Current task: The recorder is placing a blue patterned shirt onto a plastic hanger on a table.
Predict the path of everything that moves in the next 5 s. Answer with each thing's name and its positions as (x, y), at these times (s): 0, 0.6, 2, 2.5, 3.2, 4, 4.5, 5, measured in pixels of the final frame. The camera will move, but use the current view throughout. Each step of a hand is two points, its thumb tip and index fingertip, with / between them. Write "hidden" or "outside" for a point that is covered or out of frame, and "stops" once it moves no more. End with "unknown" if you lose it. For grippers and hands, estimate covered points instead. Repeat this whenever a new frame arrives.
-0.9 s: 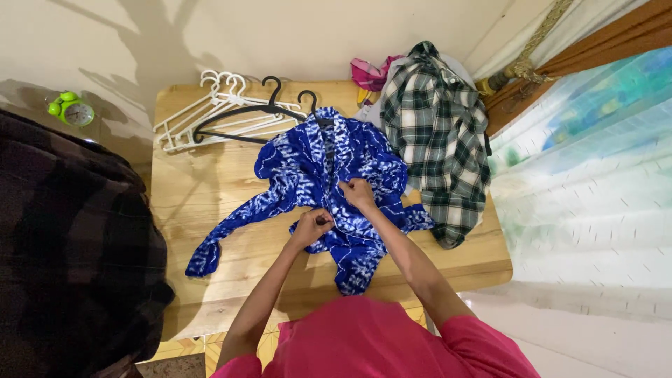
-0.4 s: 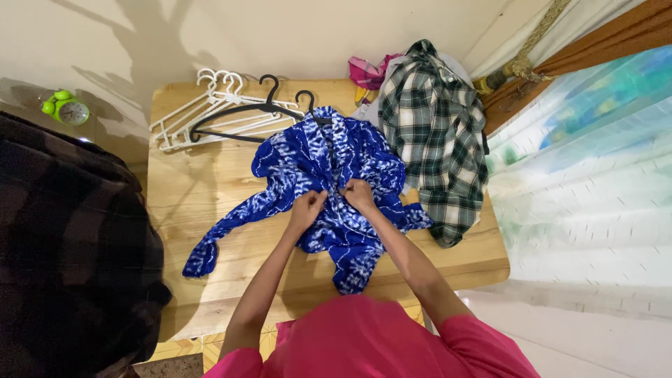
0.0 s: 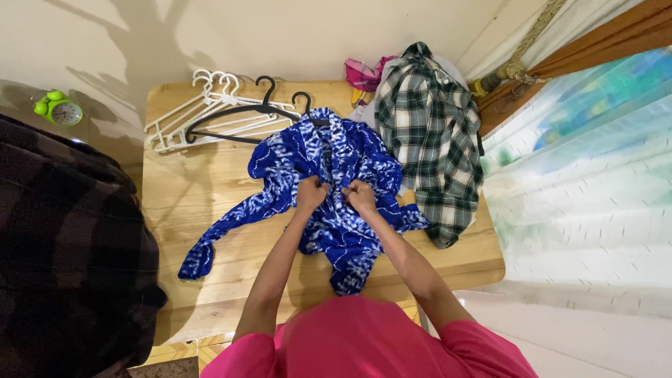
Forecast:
blue patterned shirt: (332, 191) (328, 196) (330, 202) stops
left hand: (327, 183)/(318, 187) (315, 179)/(309, 180) (328, 189)/(322, 196) (326, 188)/(319, 197) (323, 188)/(325, 186) (328, 193)/(328, 189) (328, 196)/(327, 194) (308, 194)/(308, 194)
right hand: (342, 189)/(347, 192) (350, 177)/(352, 169) (326, 187)/(330, 185) (328, 185)/(330, 184) (331, 184)/(332, 183) (331, 202)/(340, 195) (341, 198)/(340, 197) (346, 208)/(352, 213)

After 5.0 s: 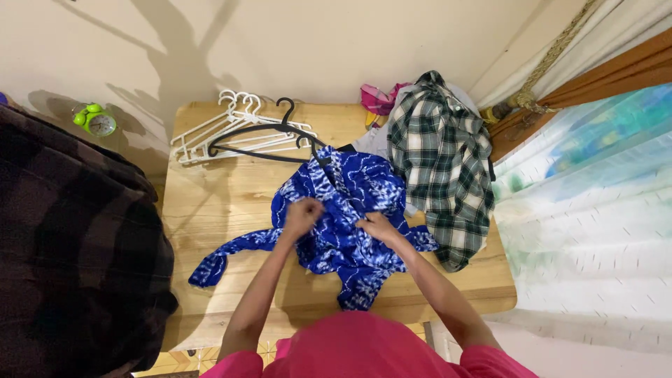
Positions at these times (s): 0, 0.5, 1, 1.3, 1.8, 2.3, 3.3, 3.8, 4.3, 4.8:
blue patterned shirt: (342, 218) (346, 222) (352, 209) (354, 210) (352, 214) (357, 204) (357, 177) (380, 106) (357, 75) (331, 117)
black plastic hanger: (321, 162) (321, 162) (352, 152) (359, 156) (361, 159) (404, 141) (446, 90) outside outside (348, 5)
left hand: (321, 208)/(321, 207) (307, 196)/(294, 193) (295, 184)/(293, 175) (292, 177)/(296, 163) (282, 182)/(282, 172) (258, 184)/(258, 181) (177, 187)/(179, 167) (98, 177)/(95, 159) (67, 136)/(18, 112) (230, 72)/(217, 49)
right hand: (357, 223)/(363, 228) (355, 242)/(369, 249) (395, 171)/(401, 161) (394, 163)/(392, 141) (413, 163)/(416, 154) (439, 157)/(445, 149) (482, 128)/(492, 125) (529, 41)/(552, 33) outside (445, 17)/(460, 25)

